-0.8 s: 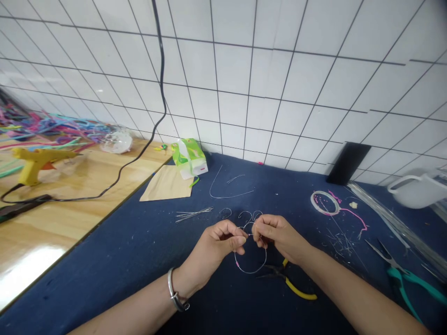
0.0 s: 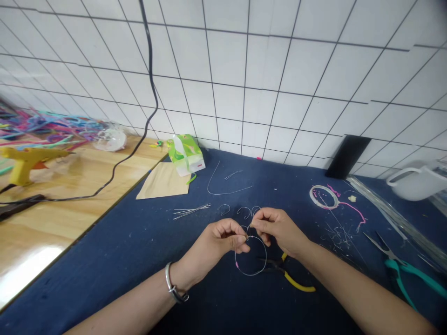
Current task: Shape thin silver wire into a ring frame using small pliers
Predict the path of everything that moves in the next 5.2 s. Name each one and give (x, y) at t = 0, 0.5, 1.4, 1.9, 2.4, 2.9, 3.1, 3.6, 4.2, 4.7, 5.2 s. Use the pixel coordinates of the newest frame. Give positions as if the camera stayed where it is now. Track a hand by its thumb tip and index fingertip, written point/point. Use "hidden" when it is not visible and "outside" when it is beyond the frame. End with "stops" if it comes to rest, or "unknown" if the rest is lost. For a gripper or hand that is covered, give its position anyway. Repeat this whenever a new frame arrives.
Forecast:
thin silver wire ring frame with pink mark: (251, 254) (245, 261) (245, 249) (245, 254) (245, 256) (239, 261) (239, 259) (237, 256) (237, 251) stops
left hand: (246, 235)/(245, 236) (246, 240)/(245, 240) (247, 240)/(244, 240) (249, 242)/(249, 241) (251, 241)/(252, 247) (249, 244)/(248, 250) (249, 242)/(247, 249) (244, 238)/(242, 246) (241, 232)/(240, 241) (238, 225)/(246, 225) (239, 225)/(243, 226)
right hand: (255, 222)/(256, 227) (251, 227)/(247, 232) (255, 216)/(253, 220) (254, 218)/(251, 222) (252, 220)/(249, 223) (249, 228)/(250, 232) (251, 230)/(253, 235) (249, 230)/(251, 236) (250, 229)/(250, 237) (252, 222)/(255, 231) (249, 227)/(251, 235)

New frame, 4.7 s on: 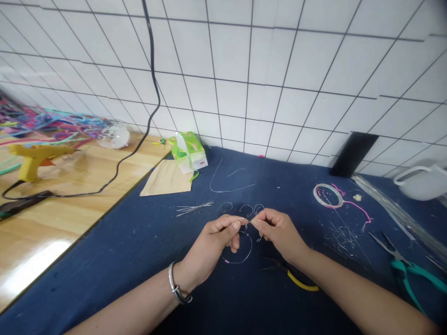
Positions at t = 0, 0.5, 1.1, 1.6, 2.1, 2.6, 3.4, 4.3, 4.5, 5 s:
left hand: (241, 223)/(249, 223) (242, 223)/(246, 224) (243, 224)/(245, 226) (243, 226)/(246, 229) (243, 225)/(243, 231) (240, 222)/(241, 227) (241, 223)/(241, 229) (242, 222)/(241, 229) (242, 221)/(240, 229) (245, 225)/(245, 231)
right hand: (256, 221)/(258, 229) (252, 225)/(254, 233) (250, 227)/(253, 235) (251, 227)/(254, 235) (250, 226)/(251, 233) (254, 219)/(254, 225) (249, 228)/(250, 235) (250, 226)/(249, 233) (249, 227)/(249, 232) (251, 226)/(254, 230)

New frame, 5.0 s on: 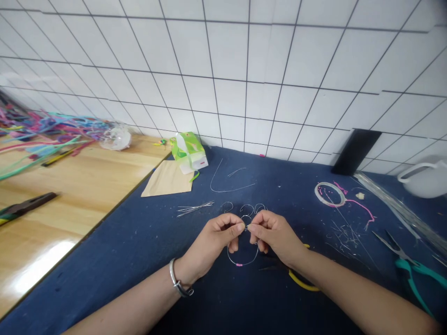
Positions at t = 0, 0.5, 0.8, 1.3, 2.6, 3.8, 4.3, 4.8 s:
left hand: (245, 224)/(245, 231) (245, 227)/(245, 233) (244, 227)/(244, 234) (244, 228)/(245, 233) (247, 229)/(243, 237) stops
right hand: (251, 226)/(254, 230) (252, 224)/(254, 230) (253, 224)/(252, 230) (253, 229)/(258, 235) (251, 230)/(249, 232) (256, 231)/(256, 237) stops

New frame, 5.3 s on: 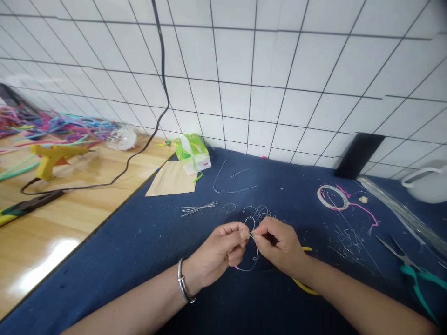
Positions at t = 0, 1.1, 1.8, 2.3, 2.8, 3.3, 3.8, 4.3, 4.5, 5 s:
thin silver wire ring frame with pink mark: (247, 251) (245, 246) (249, 233) (241, 225) (244, 233) (249, 235) (250, 242) (252, 242) (253, 242) (256, 245)
left hand: (249, 233)/(244, 242) (248, 231)/(248, 236) (241, 233)/(250, 229) (235, 239)/(244, 243) (241, 243)/(243, 247) (242, 242)/(250, 242) (244, 242)/(249, 244) (245, 243)/(249, 246) (245, 245)/(250, 246) (245, 247)/(254, 247)
right hand: (259, 236)/(259, 244) (259, 235)/(259, 242) (258, 232)/(249, 231) (257, 233)/(257, 233) (263, 237)/(259, 244) (264, 236)/(264, 240) (259, 238)/(261, 242) (262, 230)/(260, 230) (266, 230)/(261, 228) (267, 231)/(255, 226)

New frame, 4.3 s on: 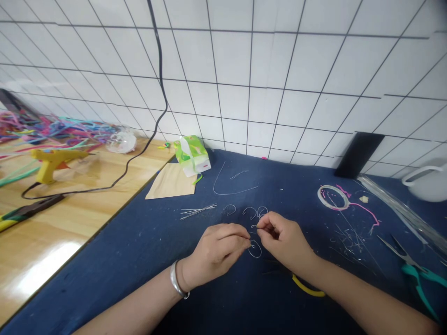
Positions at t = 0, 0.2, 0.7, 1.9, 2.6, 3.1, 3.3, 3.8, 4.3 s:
thin silver wire ring frame with pink mark: (252, 244) (253, 244) (256, 247) (248, 233) (250, 235) (247, 237) (247, 236) (242, 233) (241, 234)
left hand: (245, 245)/(249, 248) (245, 247)/(250, 248) (246, 249)/(254, 249) (242, 227)/(239, 230) (244, 240)/(249, 240) (244, 245)/(246, 250) (243, 248)/(246, 253) (245, 250)/(245, 257) (245, 255)/(248, 259)
right hand: (262, 231)/(260, 232) (267, 232)/(261, 230) (267, 233)/(255, 227) (268, 228)/(259, 225) (262, 233)/(255, 233) (263, 238)/(258, 246) (265, 240)/(261, 247) (268, 244)/(268, 253) (266, 247)/(267, 256)

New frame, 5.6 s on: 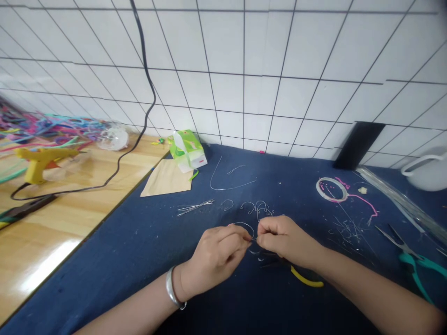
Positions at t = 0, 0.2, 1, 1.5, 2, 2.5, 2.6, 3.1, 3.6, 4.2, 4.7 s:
thin silver wire ring frame with pink mark: (246, 234) (253, 250) (249, 247) (246, 241) (248, 249) (247, 250) (246, 252) (244, 268) (240, 276) (241, 271) (248, 249)
small yellow-handled pliers: (291, 267) (291, 267) (291, 267) (290, 265) (290, 251) (283, 258) (282, 257) (282, 262) (283, 268) (283, 266) (285, 262)
left hand: (245, 245)/(248, 251) (249, 248)/(249, 254) (250, 245)/(240, 243) (247, 237)/(237, 238) (250, 244)/(243, 242) (250, 245)/(245, 242) (250, 246)/(245, 242) (252, 255)/(248, 249) (252, 260)/(248, 253) (253, 256)/(247, 251) (248, 251)/(247, 253)
right hand: (262, 241)/(267, 247) (265, 244)/(266, 247) (257, 232)/(262, 242) (301, 287)/(289, 245) (304, 274)/(291, 246) (284, 263)/(279, 255) (284, 262)/(278, 254) (285, 269)/(279, 260) (281, 276)/(277, 265) (282, 271)/(276, 263) (284, 270)/(280, 263)

